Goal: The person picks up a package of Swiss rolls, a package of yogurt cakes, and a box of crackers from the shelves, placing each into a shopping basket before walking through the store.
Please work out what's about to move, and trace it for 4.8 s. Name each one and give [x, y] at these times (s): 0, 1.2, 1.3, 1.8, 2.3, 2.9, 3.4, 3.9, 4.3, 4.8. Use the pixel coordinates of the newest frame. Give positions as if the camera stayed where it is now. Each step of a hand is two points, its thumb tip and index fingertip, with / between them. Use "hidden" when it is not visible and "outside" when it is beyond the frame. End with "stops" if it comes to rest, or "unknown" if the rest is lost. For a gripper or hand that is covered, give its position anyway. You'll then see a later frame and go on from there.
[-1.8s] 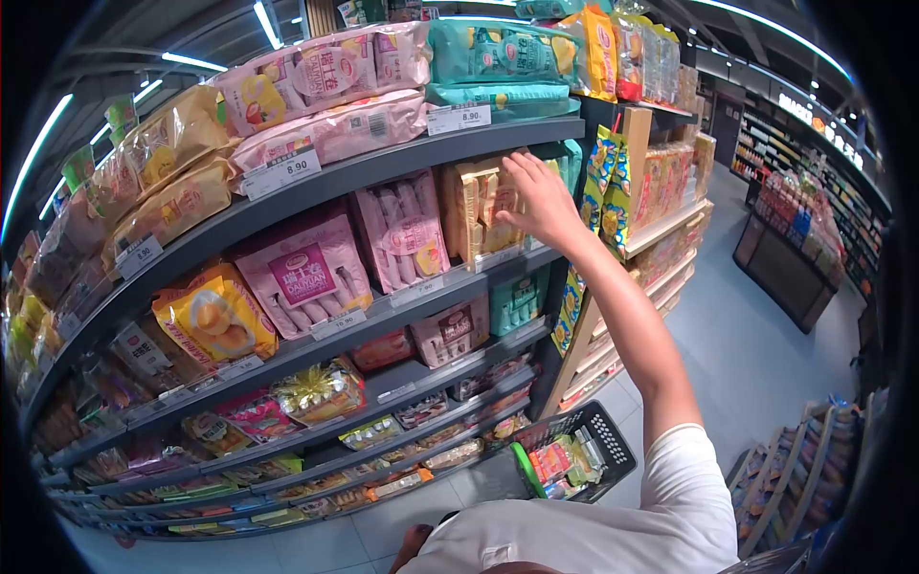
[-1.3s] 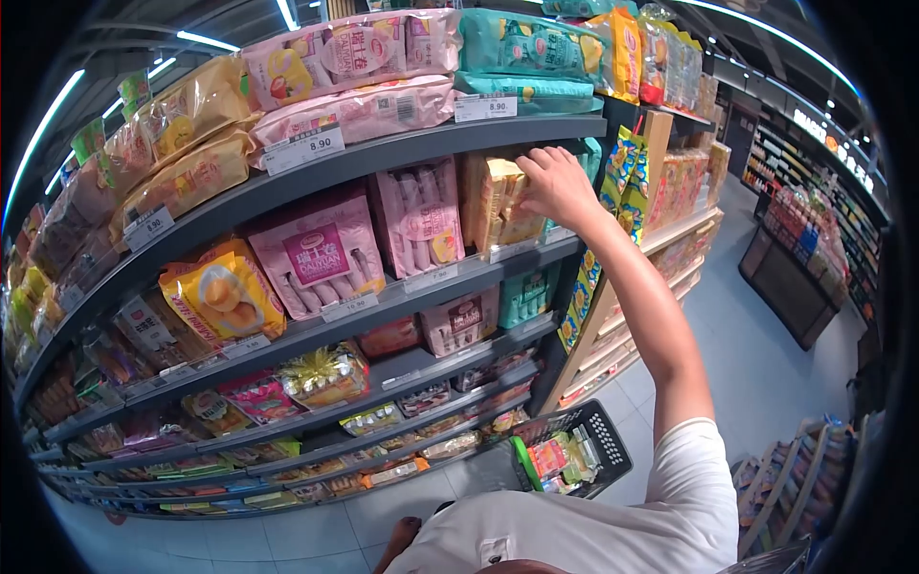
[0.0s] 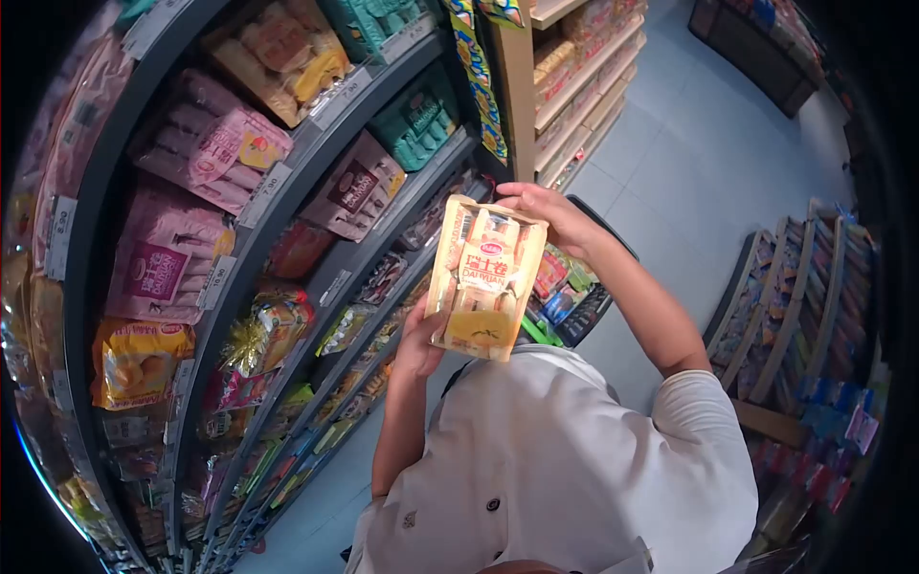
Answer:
beige Swiss roll package: [485, 277] [599, 295] [599, 294] [593, 291] [588, 294] [571, 291] stops
left hand: [441, 310]/[450, 285] [457, 412]/[453, 412] [464, 410]/[458, 410] [481, 397]/[474, 394] [490, 392]/[481, 391] [486, 385]/[480, 384] [454, 377]/[446, 375] [434, 388]/[430, 388] stops
right hand: [520, 195]/[500, 194] [604, 285]/[621, 291] [604, 284]/[622, 289] [598, 281]/[614, 287] [600, 284]/[617, 285] [573, 299]/[577, 300] [503, 200]/[500, 190] [220, 145]/[223, 95] [189, 161]/[211, 120] [225, 145]/[228, 115]

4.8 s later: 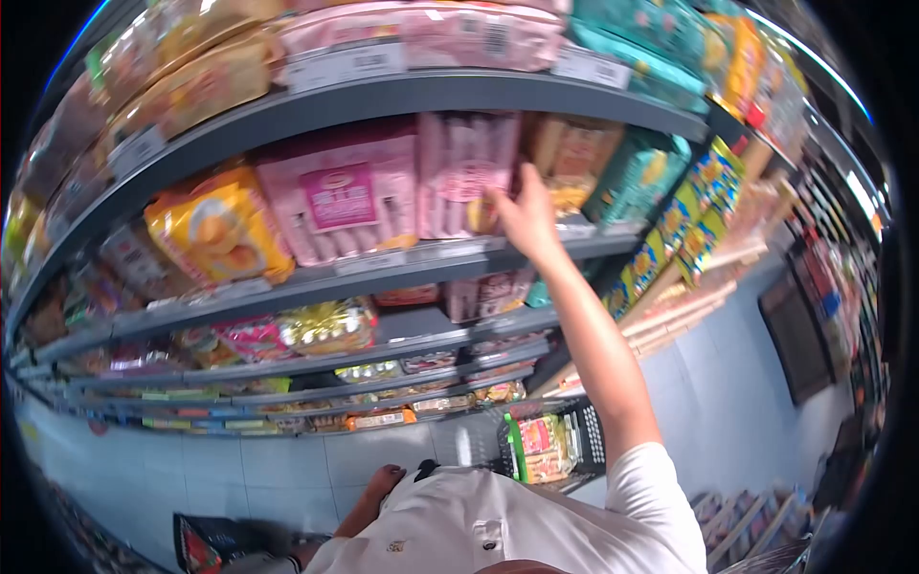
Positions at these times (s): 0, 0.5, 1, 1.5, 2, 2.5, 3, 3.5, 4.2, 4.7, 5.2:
left hand: [409, 471]/[403, 468] [416, 468]/[411, 466] [428, 465]/[420, 462] [437, 476]/[426, 471] [438, 508]/[428, 503] [405, 517]/[398, 512] [384, 522]/[378, 516] [381, 500]/[375, 497] [351, 375]/[337, 362] [350, 360]/[344, 352] [348, 385]/[336, 380]
right hand: [490, 188]/[505, 168] [525, 238]/[540, 207] [529, 455]/[537, 448] [511, 448]/[522, 439] [514, 448]/[524, 438] [507, 460]/[518, 460] [500, 472]/[511, 467] stops

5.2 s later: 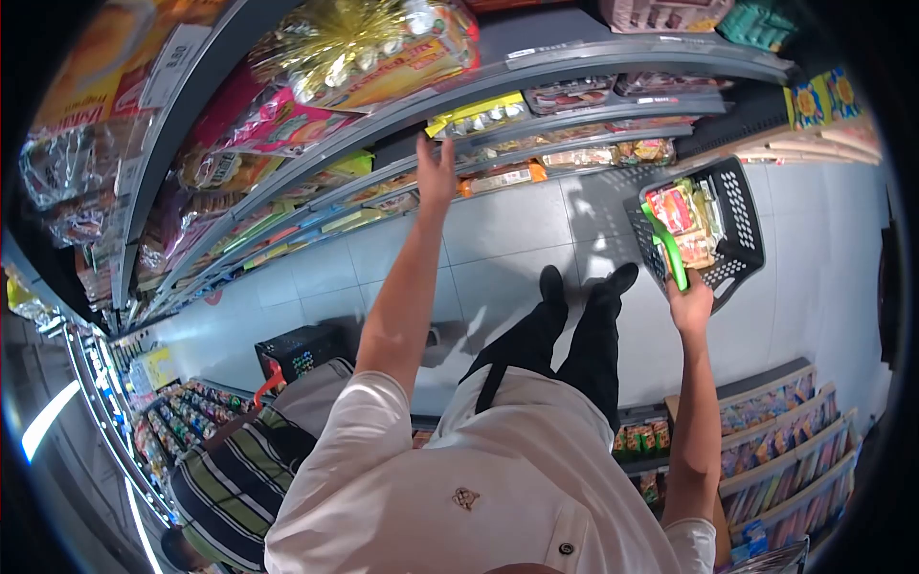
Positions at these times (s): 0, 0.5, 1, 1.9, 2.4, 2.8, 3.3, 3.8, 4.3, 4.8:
maroon and white snack package: [569, 95] [569, 95] [569, 95] [559, 98] [566, 94] [592, 126] [639, 219] [682, 246] [729, 255] [669, 230]
left hand: [449, 140]/[431, 137] [513, 301]/[499, 286] [477, 339]/[468, 331] [485, 368]/[477, 359] [486, 366]/[478, 356] [493, 363]/[486, 354] [605, 252]/[596, 230] [695, 283]/[687, 254] [723, 285]/[724, 258] [723, 285]/[722, 258]
right hand: [675, 277]/[685, 279] [672, 274]/[686, 269] [634, 181]/[661, 135] [573, 91]/[590, 67] [619, 113]/[621, 83] [645, 149]/[644, 119] [715, 263]/[709, 247] [759, 296]/[754, 279] [750, 272]/[760, 270] [707, 243]/[721, 218]

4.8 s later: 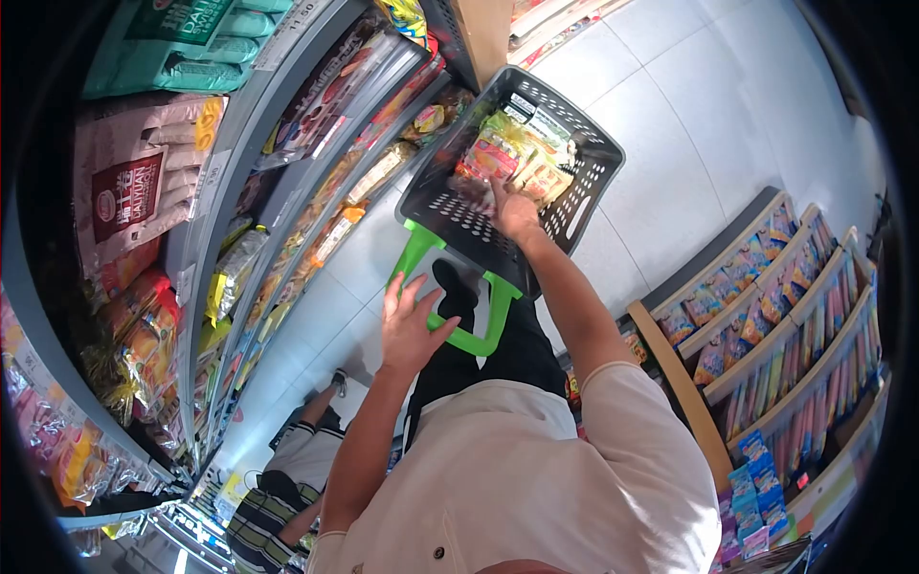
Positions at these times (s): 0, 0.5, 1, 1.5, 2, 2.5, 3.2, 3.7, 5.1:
black shopping basket with green handle: [511, 179] [512, 176] [512, 192] [503, 197] [501, 205] [504, 205] [504, 199] [494, 204] [467, 232]
maroon and white snack package: [484, 198] [429, 259] stops
left hand: [456, 321]/[441, 293] [454, 325]/[439, 298] [423, 341]/[413, 310] [379, 428]/[376, 421] [387, 451]/[388, 441] [365, 446]/[368, 437] [337, 420]/[338, 411] [319, 407]/[322, 398] [292, 400]/[296, 392]
right hand: [496, 216]/[501, 175] [497, 271]/[503, 261] [420, 370]/[433, 335] [413, 356]/[423, 345] [409, 344]/[426, 333] [407, 348]/[419, 337] [410, 340]/[415, 340] [401, 336]/[409, 330] [95, 532]/[87, 527]

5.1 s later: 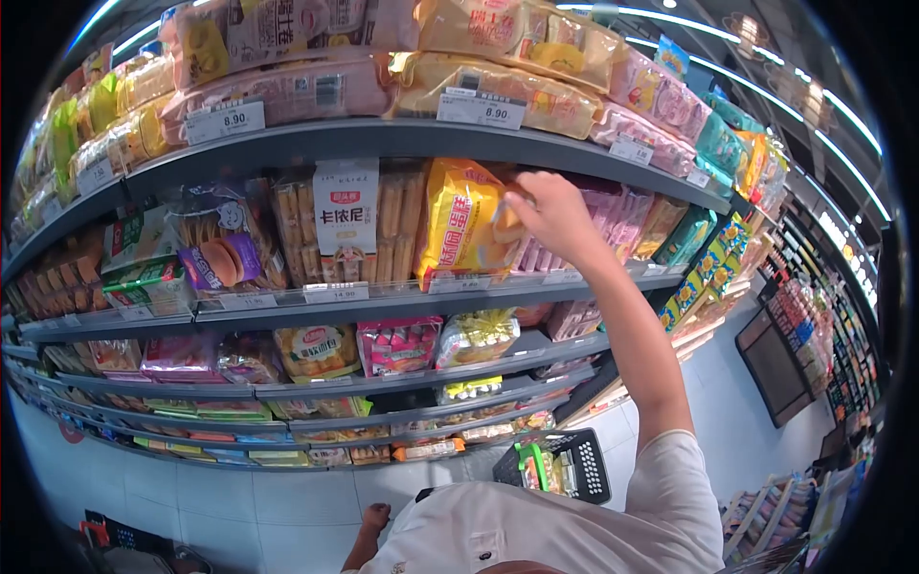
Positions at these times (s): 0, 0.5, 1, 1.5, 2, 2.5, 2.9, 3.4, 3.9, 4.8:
yellow bag of cakes: [468, 224] [486, 224] [580, 375] [595, 436] [630, 454] [592, 473] [596, 463] [611, 447] [607, 457] [568, 470]
left hand: [394, 504]/[391, 504] [396, 516]/[392, 518] [479, 446]/[485, 427] [556, 456]/[551, 430] [496, 484]/[482, 481] [485, 503]/[471, 498] [497, 500]/[485, 495] [536, 468]/[527, 464] [607, 438]/[594, 435] [578, 472]/[569, 465]
right hand: [516, 195]/[522, 185] [564, 189]/[562, 179] [632, 300]/[632, 297] [647, 413]/[649, 415] [646, 452]/[646, 456] [611, 468]/[611, 472] [617, 461]/[616, 465] [650, 438]/[646, 439] [660, 432]/[655, 436] [621, 459]/[599, 456]

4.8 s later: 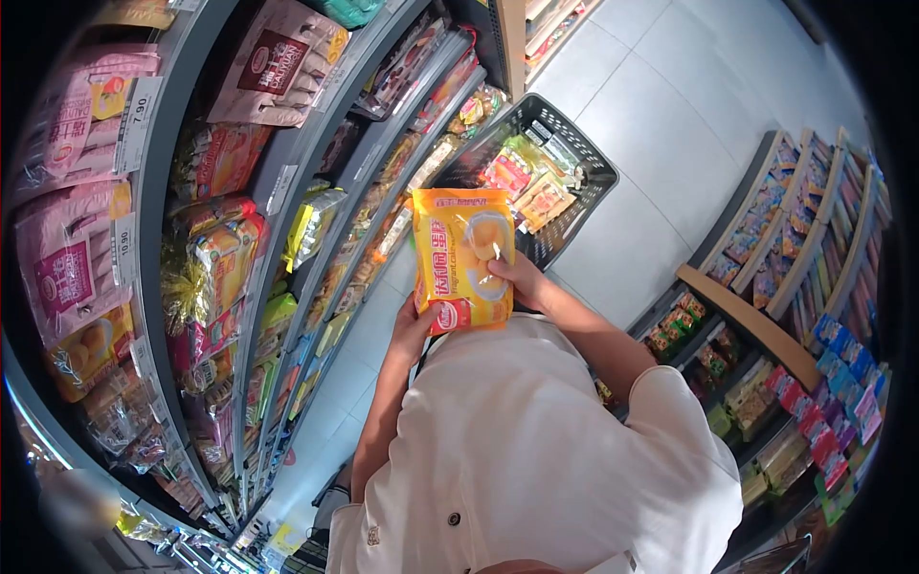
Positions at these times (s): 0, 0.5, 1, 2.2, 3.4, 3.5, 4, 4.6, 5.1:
yellow bag of cakes: [464, 258] [474, 251] [537, 205] [568, 202] [526, 205] [528, 198] [544, 165] [561, 167] [561, 167]
left hand: [442, 303]/[437, 282] [447, 291]/[445, 279] [427, 304]/[426, 296] [427, 335]/[419, 328] [430, 337]/[423, 329] [431, 337]/[423, 330] [433, 339]/[424, 330] [435, 328]/[428, 318] [411, 332]/[408, 329]
right hand: [492, 265]/[473, 246] [498, 258]/[487, 236] [552, 209]/[561, 195] [567, 196]/[595, 191] [538, 219]/[557, 190] [541, 214]/[560, 185] [553, 179]/[568, 150] [529, 233]/[535, 219] [437, 281]/[443, 253]

